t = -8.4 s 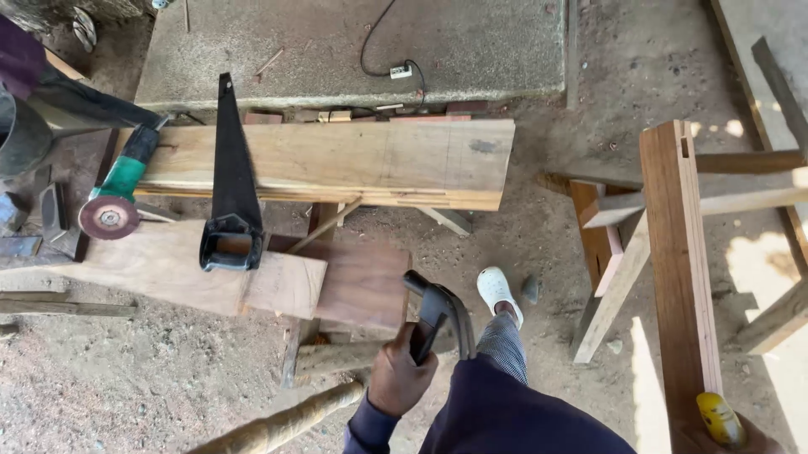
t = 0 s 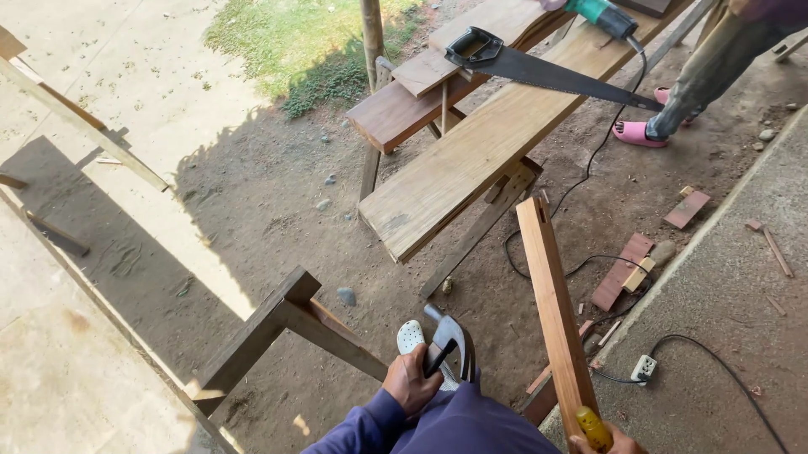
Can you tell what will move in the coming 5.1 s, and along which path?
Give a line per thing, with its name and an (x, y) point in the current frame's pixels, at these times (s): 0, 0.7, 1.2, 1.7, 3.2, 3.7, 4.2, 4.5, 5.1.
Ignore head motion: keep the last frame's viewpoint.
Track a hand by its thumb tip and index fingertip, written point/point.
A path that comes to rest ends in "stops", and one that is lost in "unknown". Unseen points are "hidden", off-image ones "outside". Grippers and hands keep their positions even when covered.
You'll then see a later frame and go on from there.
black claw hammer: (441, 351) (308, 289) (309, 310) (354, 307) (415, 293) (420, 304) (431, 303) (433, 303) (420, 311)
yellow-handled chisel: (593, 430) (517, 249) (445, 180) (450, 167) (460, 70) (454, 77) (444, 83) (430, 91) (438, 84)
long wooden plank with groove and mortise: (568, 372) (518, 253) (437, 194) (447, 183) (462, 143) stops
left hand: (438, 373)/(427, 361) (324, 290)/(319, 292) (325, 300)/(320, 306) (364, 299)/(357, 302) (427, 304)/(415, 315) (429, 313)/(416, 322) (446, 311)/(434, 320) (448, 310)/(435, 317) (434, 319)/(424, 329)
right hand: (576, 433)/(593, 414) (498, 265)/(483, 235) (436, 194)/(422, 192) (447, 184)/(425, 188) (436, 57)/(445, 57) (430, 71)/(436, 66) (418, 82)/(425, 80) (405, 106)/(411, 101) (416, 96)/(420, 94)

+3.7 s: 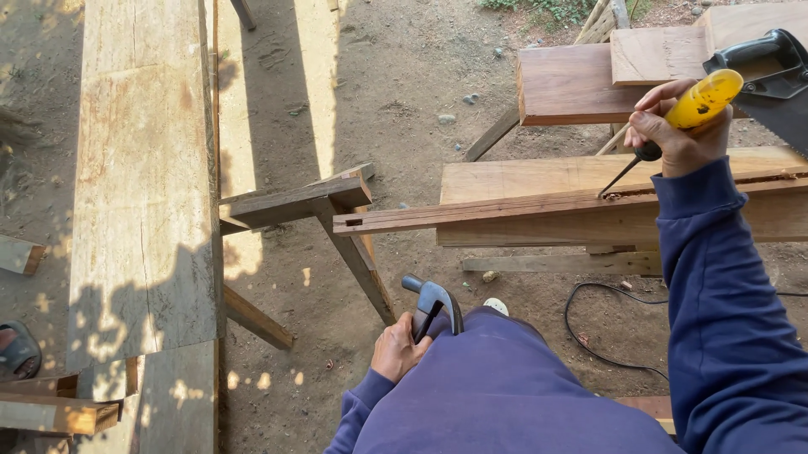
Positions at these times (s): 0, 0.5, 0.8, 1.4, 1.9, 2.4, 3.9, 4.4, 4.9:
black claw hammer: (425, 318) (436, 325) (438, 326) (420, 325) (410, 324) (478, 282) (494, 229) stops
yellow-handled chisel: (662, 141) (641, 139) (613, 137) (631, 136) (651, 157) (678, 156) (645, 133) stops
left hand: (426, 333)/(410, 329) (442, 343)/(426, 341) (445, 344)/(430, 338) (426, 342)/(410, 342) (416, 342)/(400, 341) (488, 300)/(470, 301) (507, 234)/(485, 243) stops
right hand: (639, 111)/(653, 110) (609, 115)/(621, 118) (567, 134)/(580, 131) (590, 131)/(600, 130) (621, 147)/(633, 145) (653, 148)/(650, 141) (699, 107)/(622, 128) (697, 112)/(620, 129) (693, 115)/(615, 133)

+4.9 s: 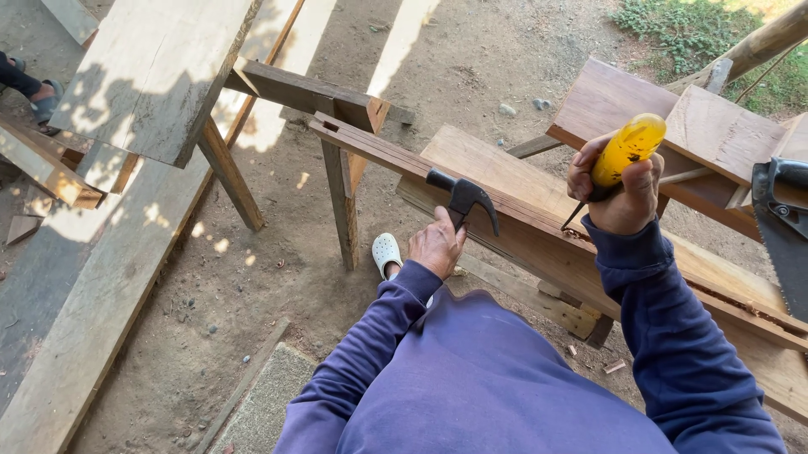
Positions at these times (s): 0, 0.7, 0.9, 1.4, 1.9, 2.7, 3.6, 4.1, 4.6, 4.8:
black claw hammer: (456, 214) (456, 216) (456, 218) (454, 222) (458, 222) (461, 159) (579, 188) (618, 150) (626, 111) (573, 186)
yellow-handled chisel: (605, 179) (606, 173) (607, 171) (624, 181) (583, 183) (592, 180) (595, 204) (618, 184) (600, 201) (600, 202)
left hand: (466, 225)/(443, 222) (465, 226)/(442, 224) (465, 231)/(443, 228) (461, 233)/(440, 228) (462, 234)/(442, 227) (485, 182)/(464, 177) (578, 204)/(553, 178) (601, 191)/(575, 156) (638, 168)/(587, 125) (558, 214)/(543, 183)
right hand: (651, 172)/(590, 165) (644, 163)/(585, 159) (651, 158)/(590, 153) (690, 168)/(609, 166) (602, 179)/(562, 168) (547, 183)/(559, 182) (562, 184)/(575, 171) (581, 185)/(595, 168) (563, 201)/(580, 173) (575, 192)/(594, 169)

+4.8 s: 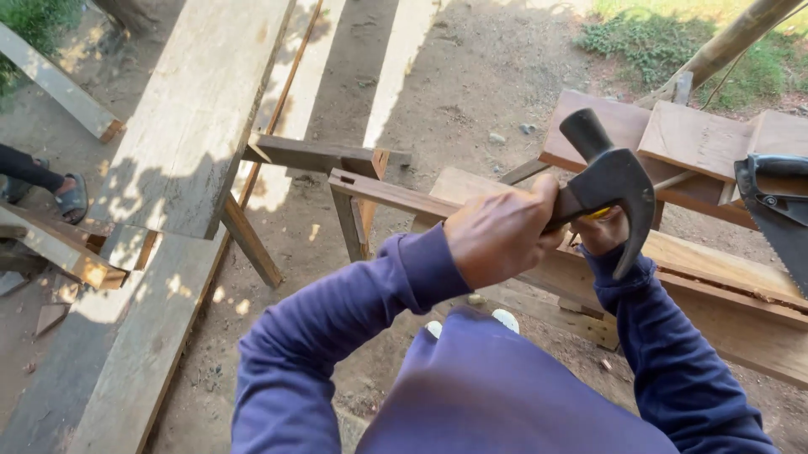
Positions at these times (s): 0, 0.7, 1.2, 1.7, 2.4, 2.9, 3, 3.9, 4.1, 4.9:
black claw hammer: (566, 204) (574, 181) (579, 188) (550, 201) (511, 154) (472, 245) (450, 248) (460, 238) (459, 241) (464, 235)
yellow-handled chisel: (593, 214) (595, 212) (596, 213) (587, 213) (565, 205) (560, 211) (560, 211) (507, 224) (501, 222) (626, 222)
left hand: (557, 230)/(539, 205) (563, 211)/(545, 179) (560, 225)/(549, 194) (530, 236)/(523, 204) (528, 191)/(508, 164) (487, 263)/(471, 251) (470, 268)/(451, 266) (469, 256)/(450, 248) stops
right hand: (569, 208)/(582, 186) (564, 220)/(571, 188) (568, 213)/(574, 199) (555, 215)/(565, 194) (534, 217)/(547, 209) (529, 218)/(536, 212) (524, 222)/(534, 215) (480, 223)/(493, 212) (469, 222)/(485, 212) (607, 199)/(612, 215)

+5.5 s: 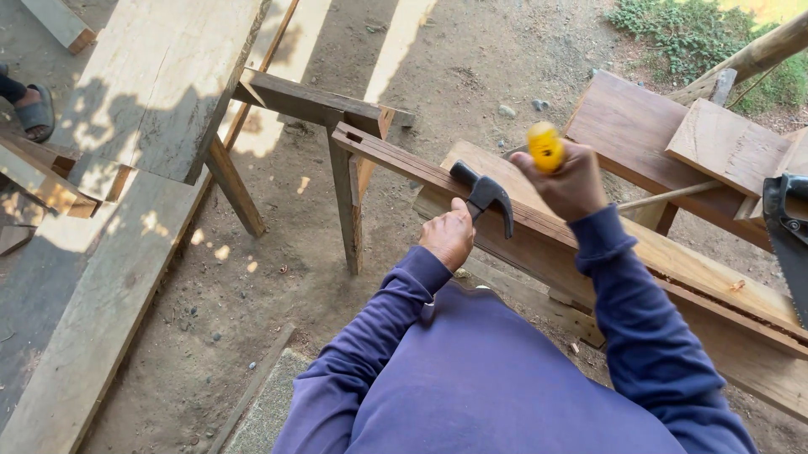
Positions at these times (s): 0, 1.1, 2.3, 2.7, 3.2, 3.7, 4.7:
black claw hammer: (475, 208) (360, 202) (418, 183) stops
yellow-handled chisel: (552, 164) (510, 194) (511, 197) (521, 213) (734, 257) (711, 248) (735, 255)
left hand: (472, 227)/(456, 218) (383, 178)/(377, 188) (424, 201)/(404, 192) stops
right hand: (519, 159)/(526, 163) (474, 189)/(491, 170) (479, 186)/(488, 178) (487, 202)/(501, 190) (793, 241)/(777, 274) (711, 223)/(714, 239) (761, 226)/(761, 241)

